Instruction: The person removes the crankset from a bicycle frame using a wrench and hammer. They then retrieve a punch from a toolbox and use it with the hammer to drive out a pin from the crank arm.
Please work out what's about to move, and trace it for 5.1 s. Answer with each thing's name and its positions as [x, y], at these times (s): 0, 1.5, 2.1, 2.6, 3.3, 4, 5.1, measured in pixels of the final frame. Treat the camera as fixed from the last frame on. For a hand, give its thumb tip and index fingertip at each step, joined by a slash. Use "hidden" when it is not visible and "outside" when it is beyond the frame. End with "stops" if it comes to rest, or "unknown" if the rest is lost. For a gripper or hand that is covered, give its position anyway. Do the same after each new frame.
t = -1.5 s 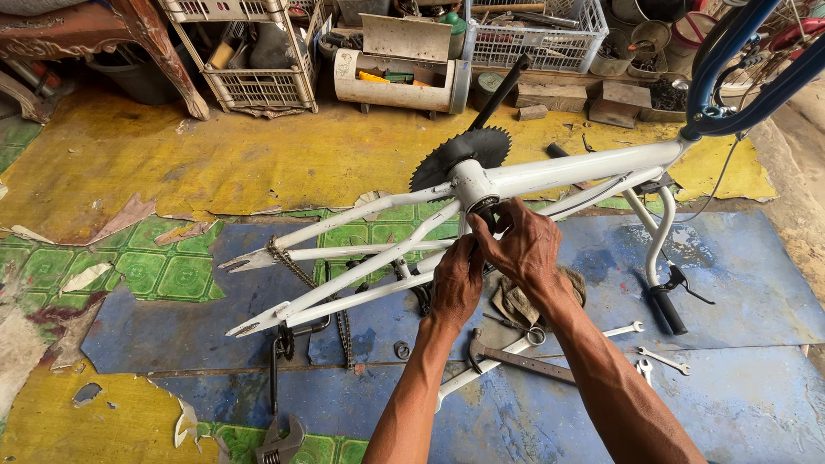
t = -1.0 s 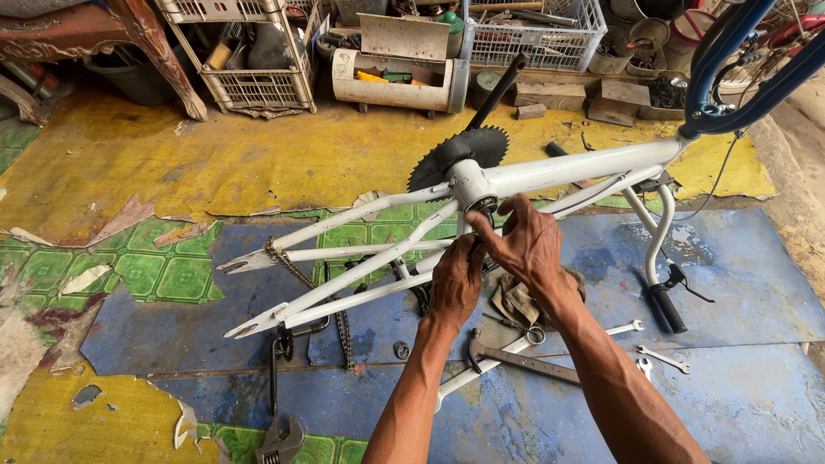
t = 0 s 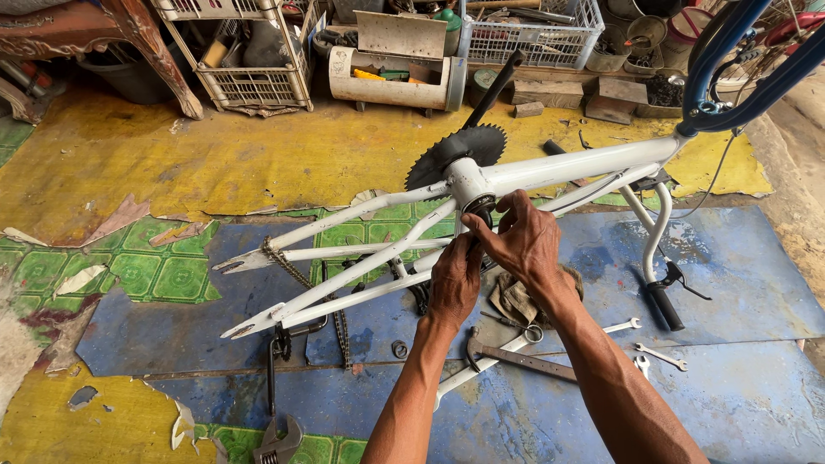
right hand: [466, 220]/[502, 212] [464, 222]/[501, 209] [466, 221]/[498, 210] [473, 209]/[495, 221] [465, 222]/[498, 211] [466, 222]/[495, 213] [471, 212]/[494, 228]

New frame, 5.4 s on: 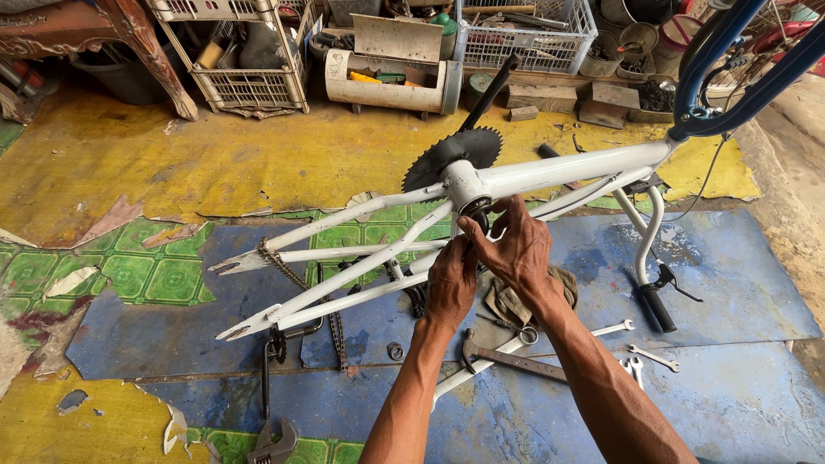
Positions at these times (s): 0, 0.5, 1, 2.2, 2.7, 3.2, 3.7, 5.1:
left hand: [475, 247]/[472, 243] [474, 247]/[472, 242] [476, 251]/[464, 227] [473, 250]/[460, 211] [472, 253]/[459, 212] [474, 251]/[459, 212] [473, 253]/[459, 213] [473, 250]/[452, 228]

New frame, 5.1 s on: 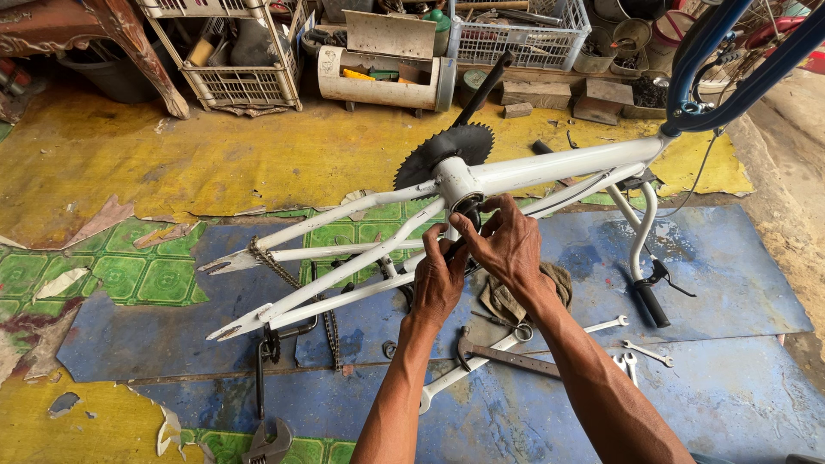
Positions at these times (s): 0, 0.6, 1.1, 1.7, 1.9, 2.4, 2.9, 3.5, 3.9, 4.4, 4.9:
right hand: [455, 221]/[486, 213] [458, 218]/[486, 216] [469, 204]/[482, 215] [469, 201]/[481, 228] [456, 218]/[488, 211] stops

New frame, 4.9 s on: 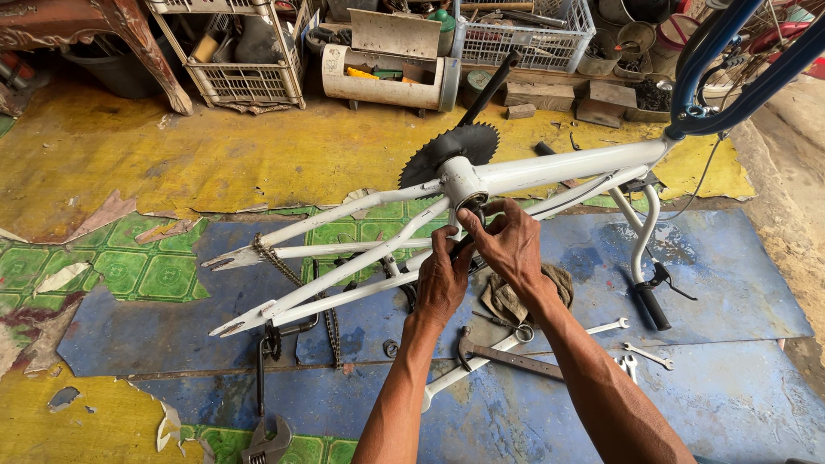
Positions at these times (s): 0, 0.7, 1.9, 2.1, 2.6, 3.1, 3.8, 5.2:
right hand: [463, 214]/[485, 217] [467, 209]/[484, 221] [494, 195]/[484, 235] [469, 213]/[486, 222] [470, 212]/[489, 220] [473, 207]/[482, 224] [484, 202]/[483, 226] [478, 203]/[476, 228]

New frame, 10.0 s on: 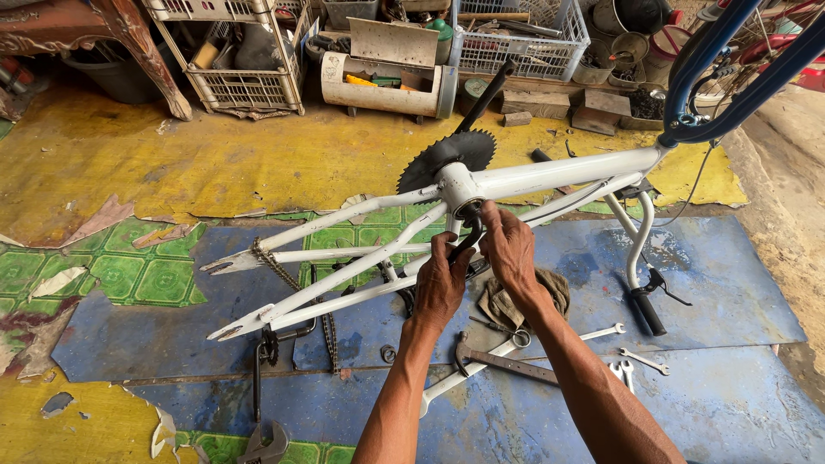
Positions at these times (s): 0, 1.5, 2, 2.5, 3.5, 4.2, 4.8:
right hand: [489, 205]/[480, 226] [485, 205]/[475, 239] [487, 207]/[478, 231] [471, 216]/[481, 228] [468, 217]/[482, 230] [484, 210]/[478, 245] [483, 214]/[482, 238]

